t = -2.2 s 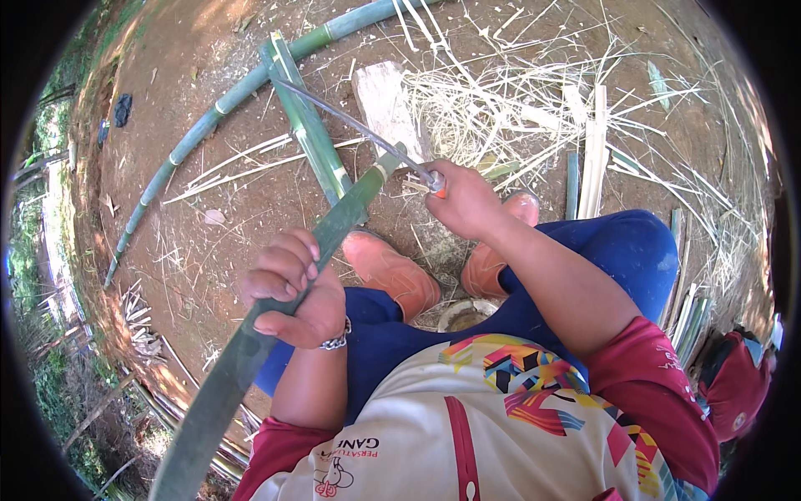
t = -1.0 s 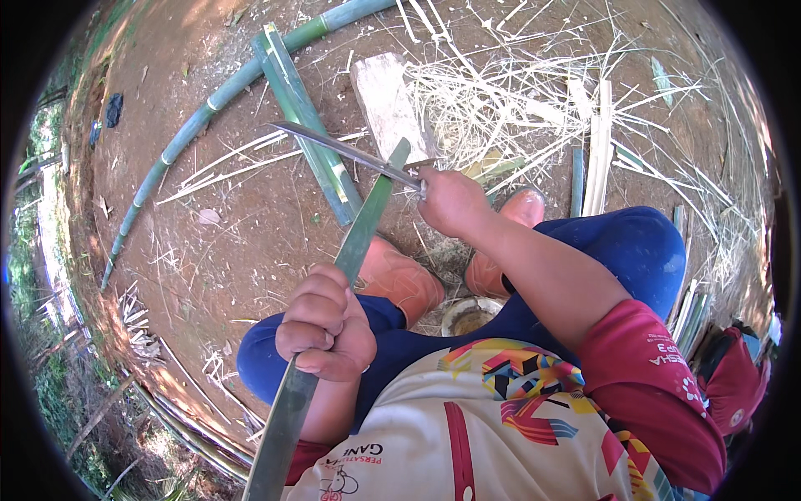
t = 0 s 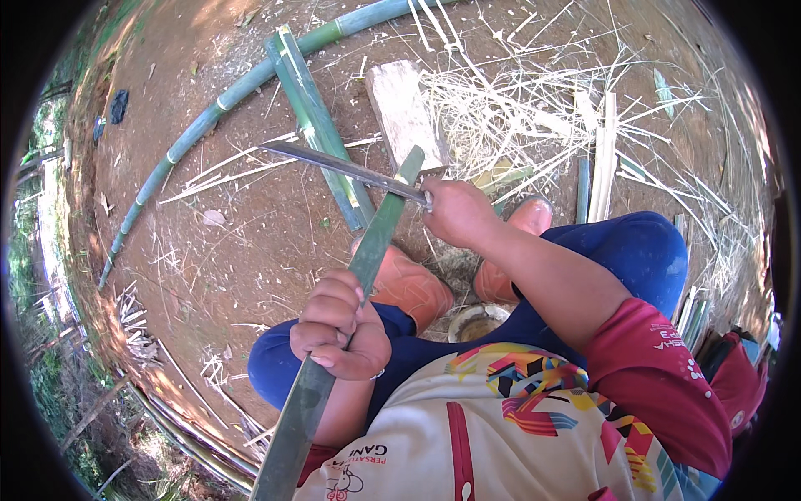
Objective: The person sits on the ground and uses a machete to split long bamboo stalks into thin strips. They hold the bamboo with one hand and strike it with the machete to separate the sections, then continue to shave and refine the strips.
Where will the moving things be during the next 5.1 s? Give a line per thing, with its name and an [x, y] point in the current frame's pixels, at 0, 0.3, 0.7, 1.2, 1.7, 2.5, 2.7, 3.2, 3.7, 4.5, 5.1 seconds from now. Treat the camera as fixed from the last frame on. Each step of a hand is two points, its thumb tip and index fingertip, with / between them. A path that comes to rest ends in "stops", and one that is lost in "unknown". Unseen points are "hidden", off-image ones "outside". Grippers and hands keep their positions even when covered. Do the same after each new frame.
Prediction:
left hand: [318, 363]/[338, 339] [313, 358]/[334, 339] [316, 356]/[333, 340] [314, 353]/[333, 338] [313, 351]/[331, 339] [315, 347]/[329, 338] [319, 348]/[329, 340] [323, 344]/[327, 339] [323, 339]/[326, 336] [330, 330]/[333, 335] [333, 325]/[336, 335]

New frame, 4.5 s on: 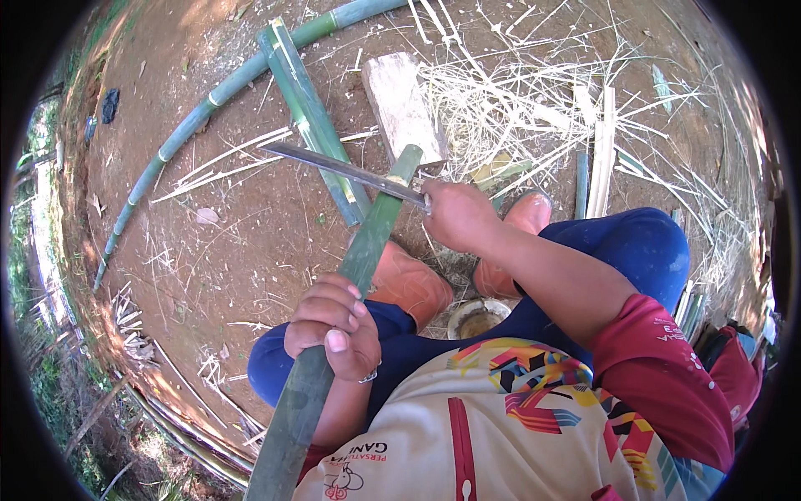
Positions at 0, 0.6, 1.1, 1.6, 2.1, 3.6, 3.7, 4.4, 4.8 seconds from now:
machete with orange handle: [358, 175] [366, 169] [378, 161] [366, 171] [373, 164] [403, 156] [424, 159] [427, 160] [426, 151]
green split bamboo strip: [349, 281] [351, 282] [351, 282] [352, 282] [352, 284] [365, 285] [366, 284] [371, 284] [332, 294]
left hand: [334, 335]/[337, 339] [337, 329]/[340, 339] [336, 329]/[341, 338] [332, 326]/[340, 336] [334, 327]/[342, 333] [359, 337]/[359, 337] [359, 337]/[359, 338] [361, 344]/[361, 335] [311, 326]/[326, 323]
right hand: [435, 215]/[434, 198] [439, 210]/[438, 196] [444, 207]/[445, 196] [438, 215]/[437, 198] [440, 213]/[440, 199] [458, 207]/[462, 198] [462, 206]/[467, 198] [473, 200]/[473, 192] [471, 197]/[473, 191]

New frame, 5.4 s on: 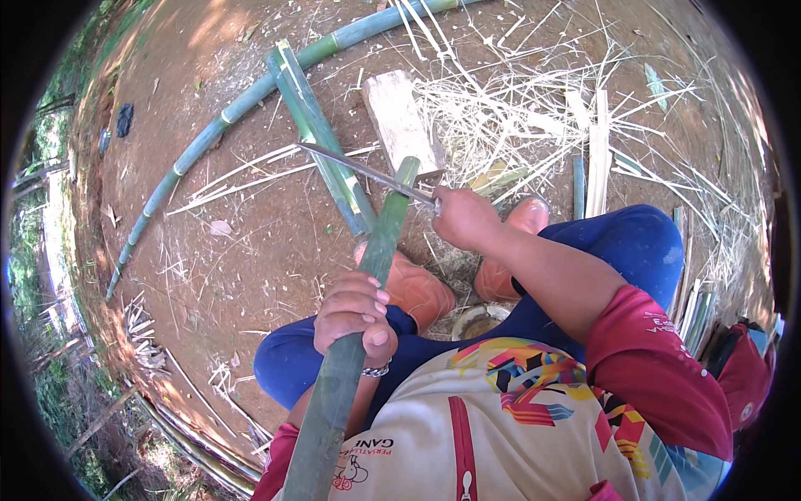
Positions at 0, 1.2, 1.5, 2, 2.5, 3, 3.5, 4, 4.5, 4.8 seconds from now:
machete with orange handle: [378, 177] [428, 168] [413, 166] [366, 184] [378, 177] [415, 167] [446, 172] [447, 131] [414, 103] [430, 98]
green split bamboo strip: [368, 278] [366, 275] [357, 277] [359, 276] [354, 275] [346, 276] [285, 283] [241, 307] [227, 346] [228, 355]
left hand: [382, 338]/[368, 325] [368, 334]/[361, 322] [350, 328]/[350, 317] [352, 337]/[349, 318] [347, 336]/[346, 316] [332, 326]/[338, 314] [223, 315]/[252, 304] [172, 358]/[194, 347] [169, 397]/[187, 382] [168, 407]/[183, 392]
right hand: [439, 221]/[439, 203] [468, 210]/[470, 203] [459, 212]/[461, 203] [438, 221]/[439, 207] [439, 222]/[441, 207] [458, 214]/[462, 206] [472, 207]/[473, 199] [462, 182]/[472, 174] [432, 177]/[440, 166] [433, 175]/[440, 167]

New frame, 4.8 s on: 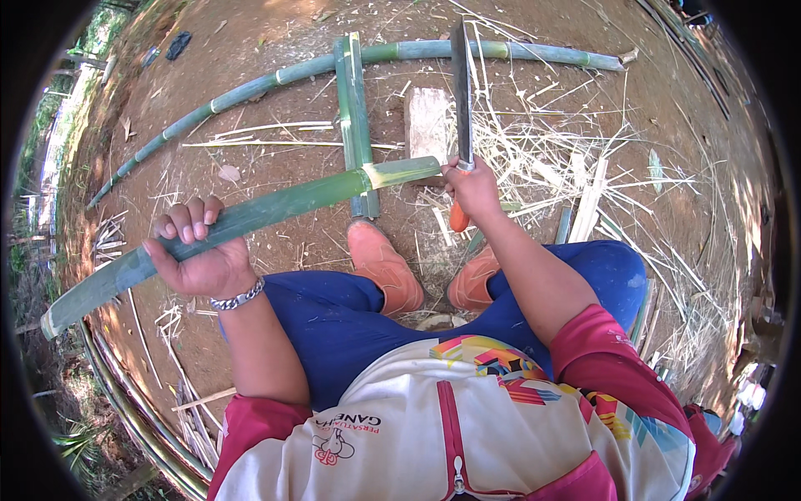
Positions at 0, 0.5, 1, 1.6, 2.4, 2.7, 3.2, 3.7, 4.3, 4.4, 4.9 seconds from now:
machete with orange handle: [464, 110] [457, 108] [455, 114] [465, 147] [472, 147] [474, 143] [474, 155] [491, 143] [471, 131] [454, 135] [404, 184]
green split bamboo strip: [233, 222] [221, 229] [214, 236] [202, 166] [263, 137] [269, 132] [236, 222] [237, 260] [330, 222] [343, 234] [338, 245]
left hand: [144, 246]/[170, 237] [139, 252]/[163, 245] [139, 251]/[159, 245] [218, 157]/[239, 159] [293, 130]/[292, 142] [292, 126]/[292, 136] [154, 173]/[161, 154] [107, 310]/[135, 243] [253, 255]/[264, 220] [283, 273]/[290, 243] [283, 293]/[283, 290]
right hand: [447, 170]/[454, 167] [442, 172]/[448, 168] [451, 175]/[459, 170] [474, 197]/[481, 191] [484, 203]/[491, 199] [488, 205]/[495, 201] [489, 209]/[495, 205] [495, 203]/[501, 198] [475, 216]/[482, 200] [462, 233]/[469, 210] [427, 282]/[436, 256]

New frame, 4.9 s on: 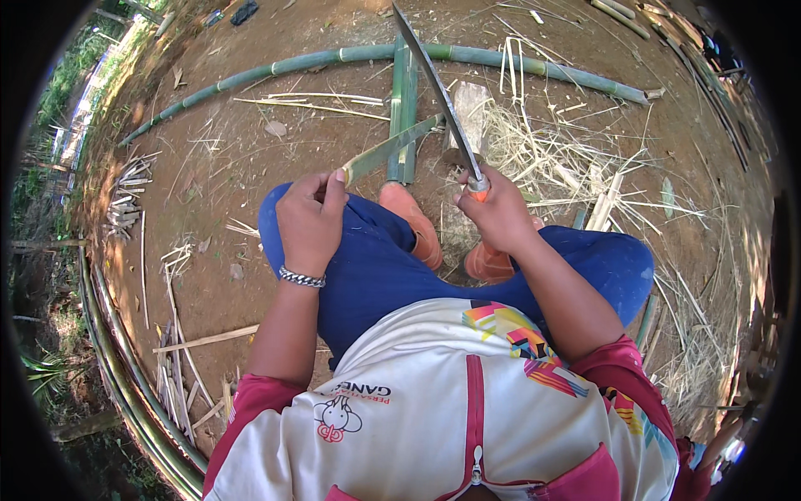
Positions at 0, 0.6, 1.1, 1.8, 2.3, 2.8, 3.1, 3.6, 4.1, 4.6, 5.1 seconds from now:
machete with orange handle: [451, 115] [398, 164] [349, 251] [353, 244] [359, 234] [323, 234] [309, 230] [325, 252] [330, 268] [334, 261] [337, 288]
green split bamboo strip: [390, 147] [403, 174] [417, 188] [419, 181] [423, 174] [411, 175] [412, 178] [423, 180] [422, 193] [422, 195] [424, 202]
left hand: [333, 174]/[329, 181] [366, 222]/[373, 218] [397, 261]/[397, 252] [403, 262]/[402, 252] [409, 256]/[406, 243] [382, 257]/[373, 244] [375, 255]/[369, 243] [395, 268]/[386, 251] [403, 282]/[395, 260] [404, 290]/[396, 267] [405, 294]/[400, 271]
right hand: [457, 198]/[466, 183] [456, 232]/[461, 215] [437, 271]/[436, 252] [440, 267]/[440, 250] [447, 258]/[444, 239] [426, 264]/[423, 243] [421, 264]/[417, 241] [443, 271]/[438, 247] [452, 278]/[447, 256] [454, 285]/[449, 257] [456, 277]/[455, 260]

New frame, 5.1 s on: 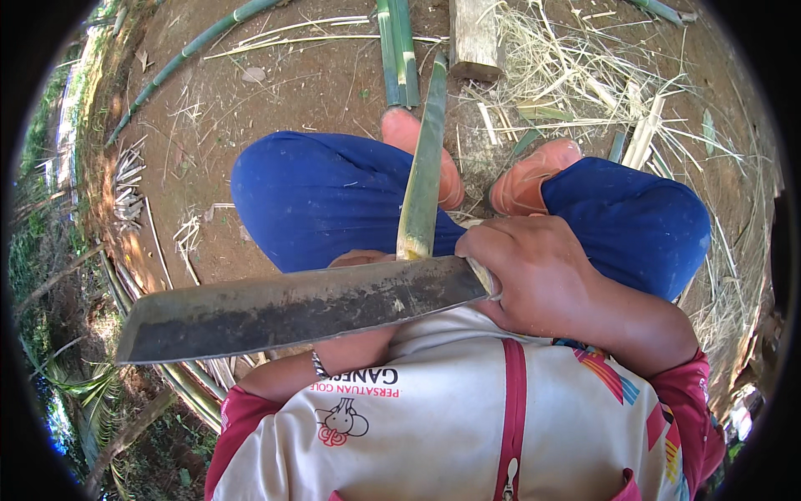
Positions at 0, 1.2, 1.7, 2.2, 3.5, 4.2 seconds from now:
machete with orange handle: [325, 304] [342, 232] [326, 277] [336, 279] [355, 269] [400, 190]
green split bamboo strip: [427, 160] [432, 160] [430, 159] [433, 162] [443, 166] [446, 153]
left hand: [414, 293]/[404, 268] [419, 304]/[403, 264] [418, 289]/[403, 266] [426, 306]/[411, 264] [439, 297]/[432, 268] [431, 299]/[420, 273]
right hand: [480, 266]/[477, 245] [489, 253]/[487, 236] [488, 280]/[481, 252] [492, 267]/[491, 253] [503, 270]/[507, 259] [521, 233]/[520, 213]

